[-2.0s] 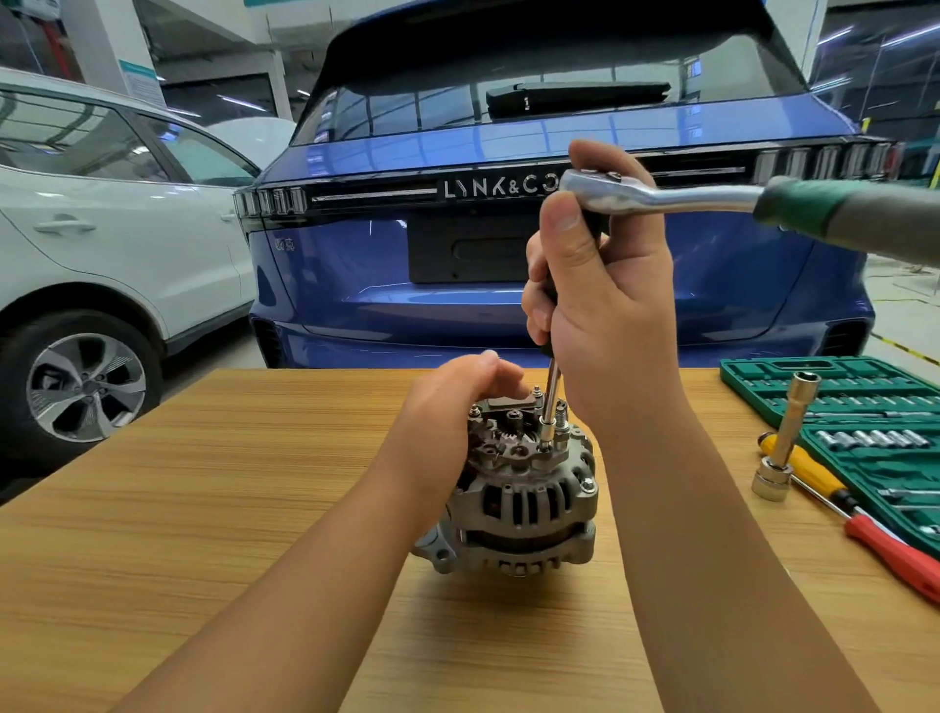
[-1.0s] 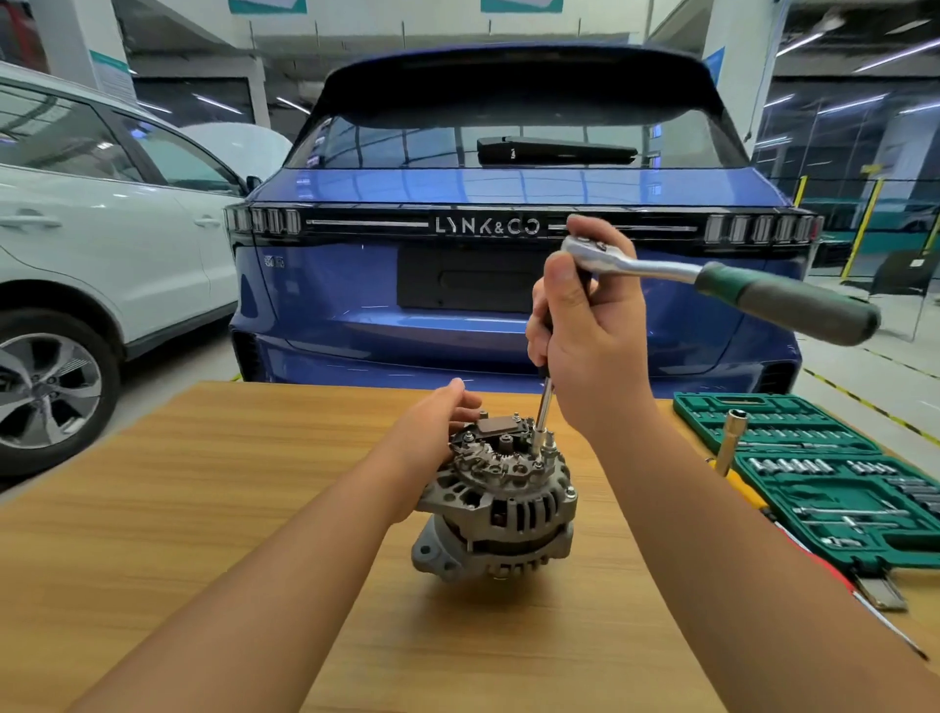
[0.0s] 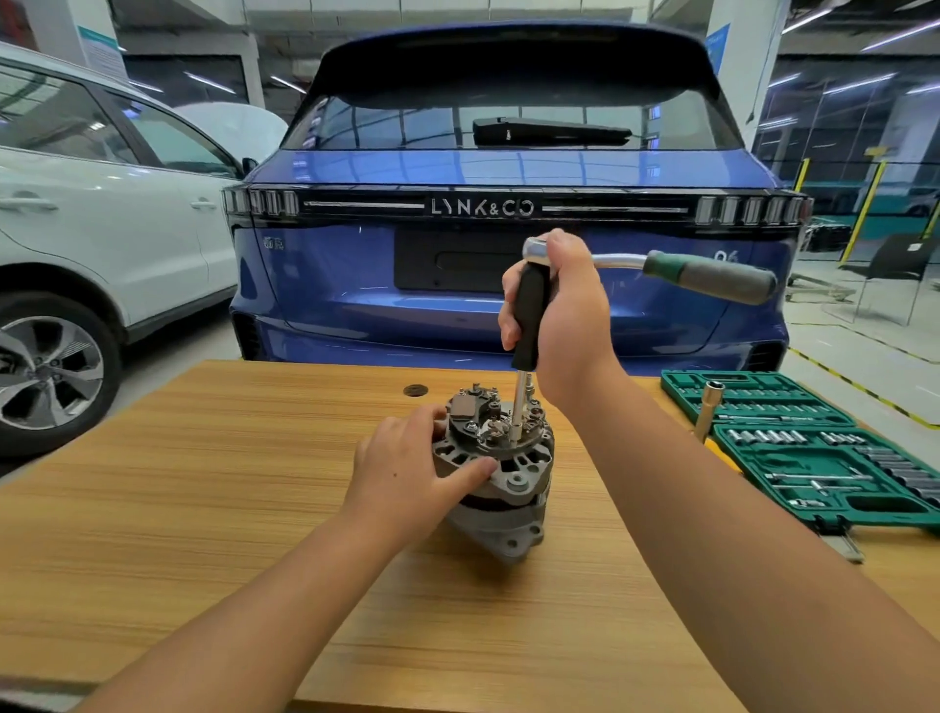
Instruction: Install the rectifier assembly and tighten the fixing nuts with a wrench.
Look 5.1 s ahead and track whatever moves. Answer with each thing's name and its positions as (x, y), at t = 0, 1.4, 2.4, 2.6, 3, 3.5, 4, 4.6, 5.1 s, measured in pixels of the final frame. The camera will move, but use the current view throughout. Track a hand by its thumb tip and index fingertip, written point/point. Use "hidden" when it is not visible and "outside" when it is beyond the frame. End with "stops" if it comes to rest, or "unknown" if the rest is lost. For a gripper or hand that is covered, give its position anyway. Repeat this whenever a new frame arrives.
green-handled ratchet wrench with black extension: (540, 253) (523, 241) (514, 258) (497, 252) (487, 251) (511, 241) (505, 243) stops
left hand: (491, 455)/(450, 408) (502, 499)/(477, 480) (513, 399)/(519, 408) (515, 399)/(520, 405) (510, 386)/(514, 423) stops
right hand: (546, 237)/(522, 258) (525, 229)/(525, 253) (510, 231)/(484, 219) (490, 260)/(476, 240) (431, 251)/(418, 253) (490, 236)/(474, 242) (483, 241)/(468, 234) (451, 230)/(485, 261) (494, 227)/(482, 227)

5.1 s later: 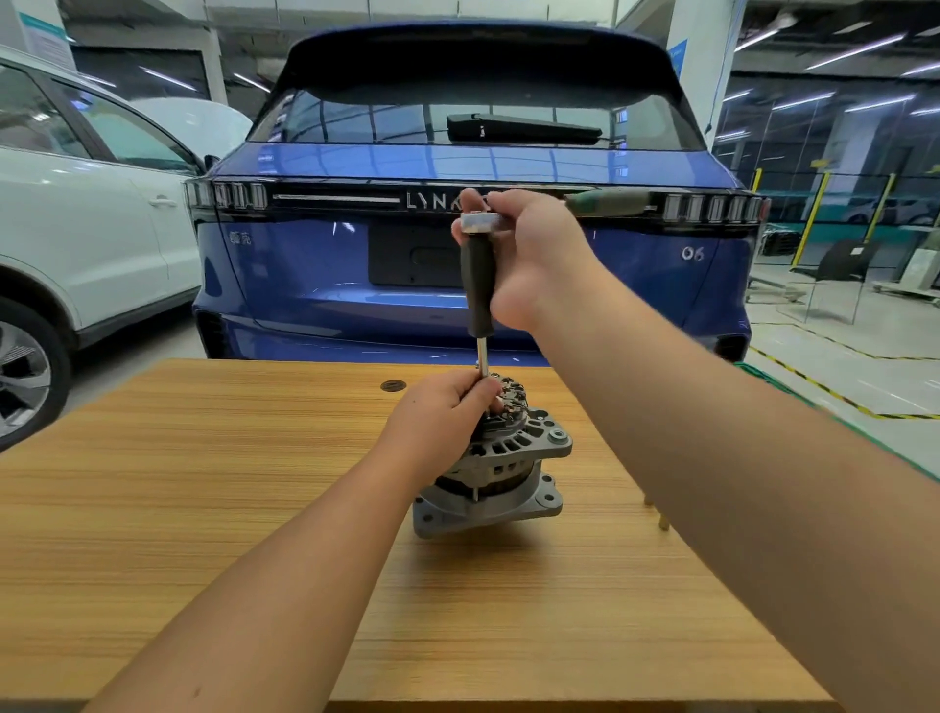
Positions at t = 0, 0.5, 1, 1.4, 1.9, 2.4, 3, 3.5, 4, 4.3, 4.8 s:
green-handled ratchet wrench with black extension: (482, 222) (477, 224) (491, 221) (490, 222) (477, 229) (500, 218) (483, 225) (490, 224) (498, 223) (490, 225) (503, 223)
right hand: (477, 204)/(465, 204) (447, 234)/(442, 192) (435, 210)/(476, 247) (492, 203)/(472, 210) (436, 236)/(435, 186) (455, 210)/(484, 233) (490, 205)/(496, 206) (482, 228)/(472, 234) (517, 193)/(473, 220) (495, 209)/(482, 215) (513, 204)/(493, 217)

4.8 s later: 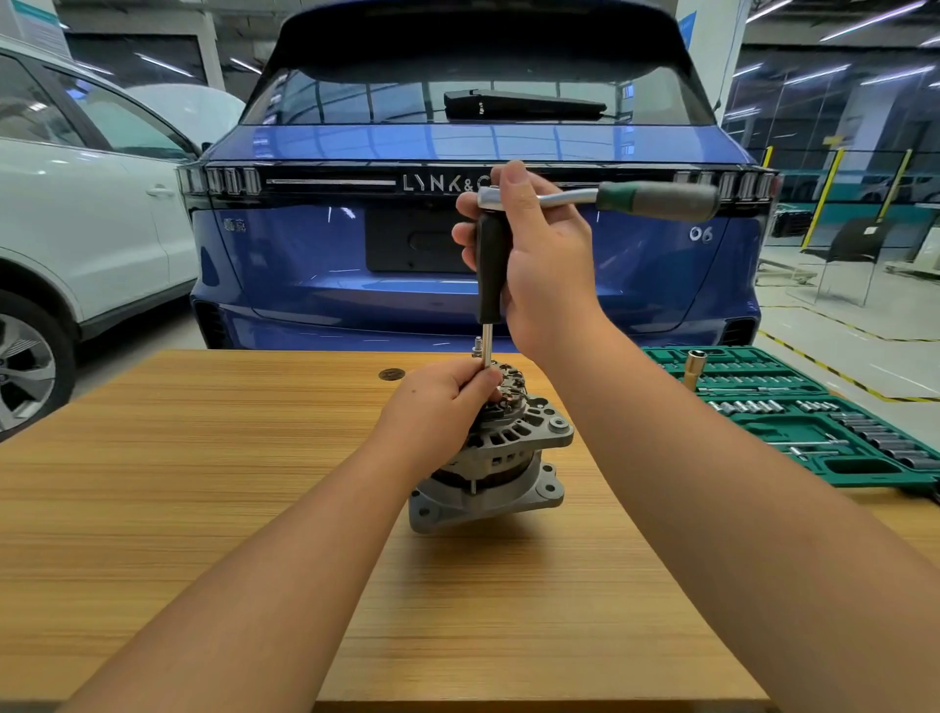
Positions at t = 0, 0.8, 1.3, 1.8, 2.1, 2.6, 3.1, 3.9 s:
green-handled ratchet wrench with black extension: (495, 198) (495, 200) (487, 199) (498, 203) (479, 198) (494, 205) (519, 201) (528, 203)
right hand: (506, 176)/(484, 191) (494, 182)/(478, 199) (489, 190)/(468, 198) (525, 178)/(481, 187) (447, 216)/(444, 217) (524, 216)/(477, 171) (488, 212)/(484, 196) (491, 212)/(490, 211)

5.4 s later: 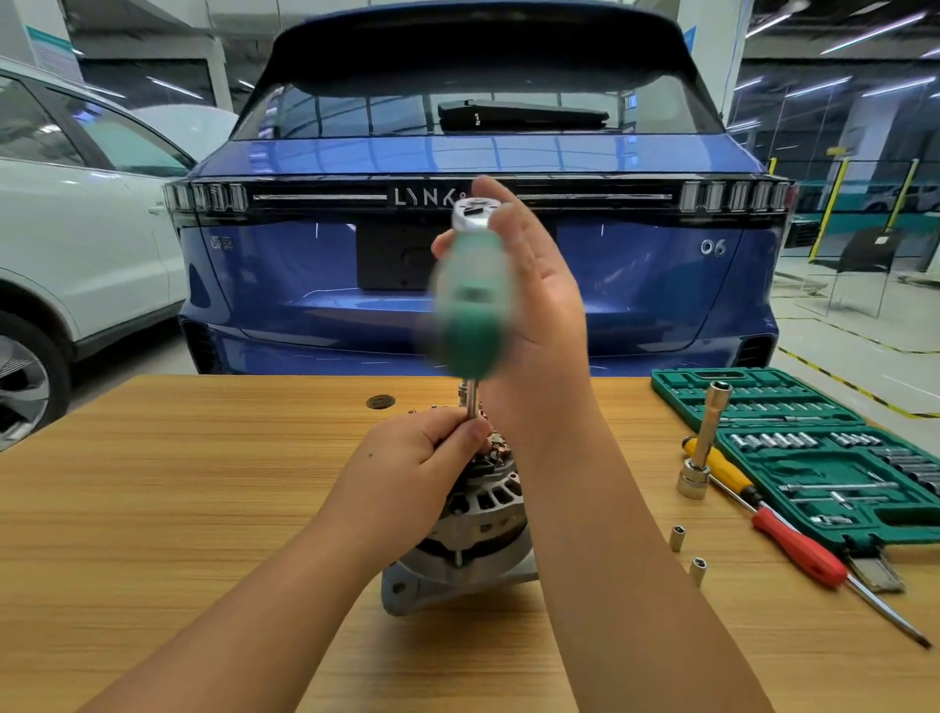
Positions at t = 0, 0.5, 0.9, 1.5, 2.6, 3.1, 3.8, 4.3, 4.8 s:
green-handled ratchet wrench with black extension: (476, 216) (489, 216) (471, 220) (499, 218) (483, 225) (542, 221) (496, 218) stops
right hand: (473, 204)/(465, 194) (452, 247)/(468, 212) (517, 228)/(447, 187) (461, 252)/(486, 179) (443, 247)/(461, 165) (484, 221)/(487, 243) (521, 206)/(473, 211) (454, 247)/(471, 177) (489, 207)/(460, 216)

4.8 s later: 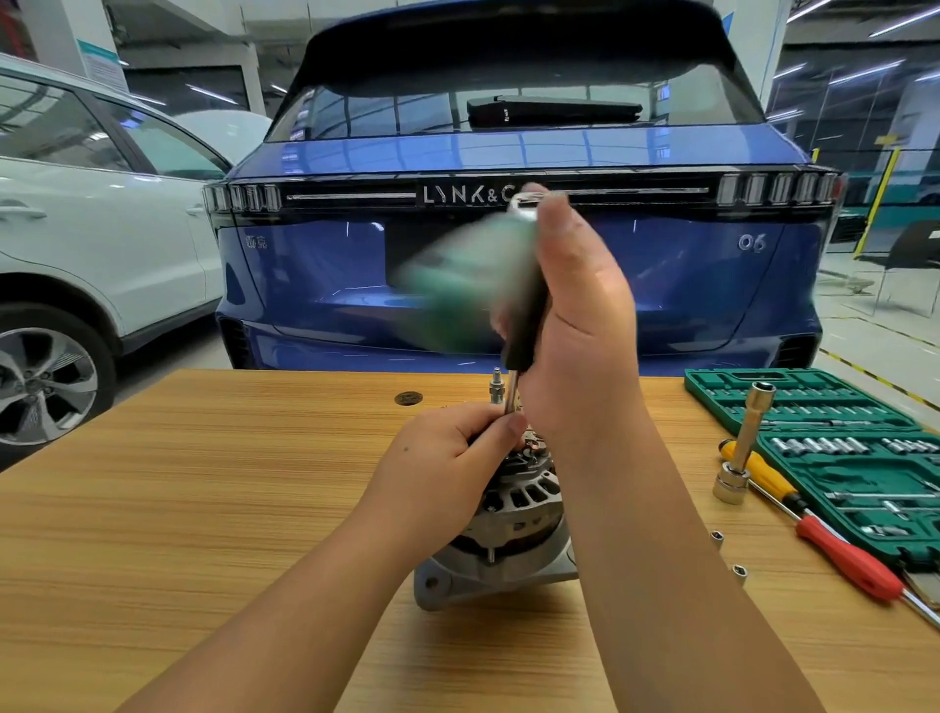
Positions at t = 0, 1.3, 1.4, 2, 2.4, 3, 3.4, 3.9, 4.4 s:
green-handled ratchet wrench with black extension: (530, 209) (532, 209) (535, 213) (599, 217) (530, 215) (567, 212) (530, 222) (586, 216) (539, 219)
right hand: (528, 201)/(498, 211) (490, 239)/(513, 183) (496, 243)/(524, 174) (541, 215)/(540, 237) (503, 243)/(516, 177) (521, 241)/(535, 198) (530, 231)/(493, 180) (539, 226)/(555, 188) (581, 211)/(512, 197)

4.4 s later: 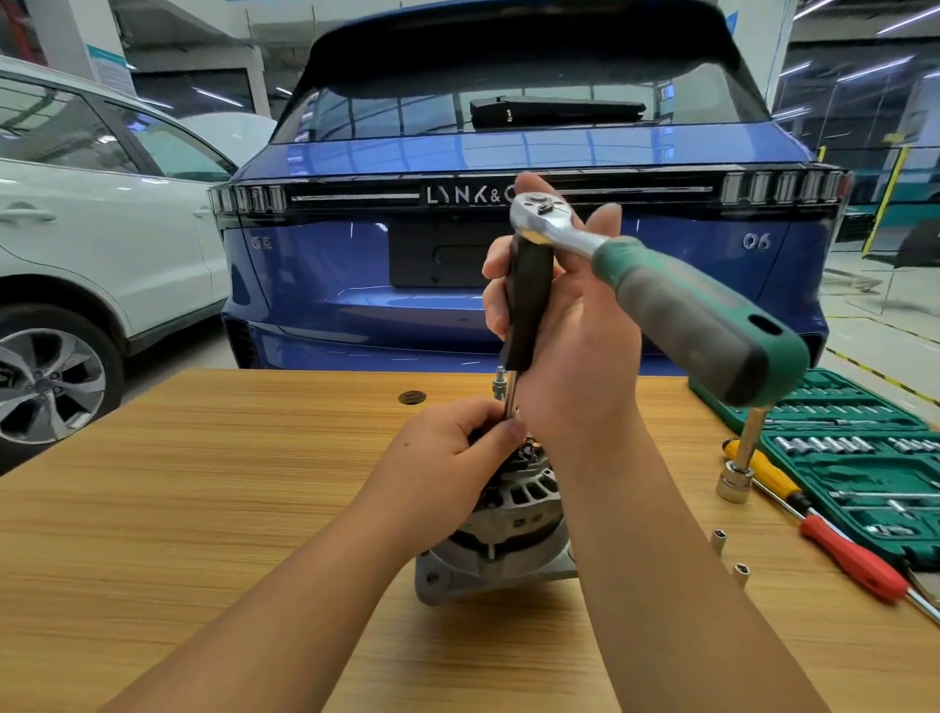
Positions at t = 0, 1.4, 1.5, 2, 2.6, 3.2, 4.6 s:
green-handled ratchet wrench with black extension: (540, 218) (531, 212) (526, 214) (582, 213) (536, 216) (541, 213) (598, 218)
right hand: (582, 209)/(514, 196) (487, 243)/(513, 167) (484, 247)/(513, 169) (525, 216)/(521, 227) (565, 200)/(505, 184) (502, 240)/(528, 167) (545, 209)/(537, 232)

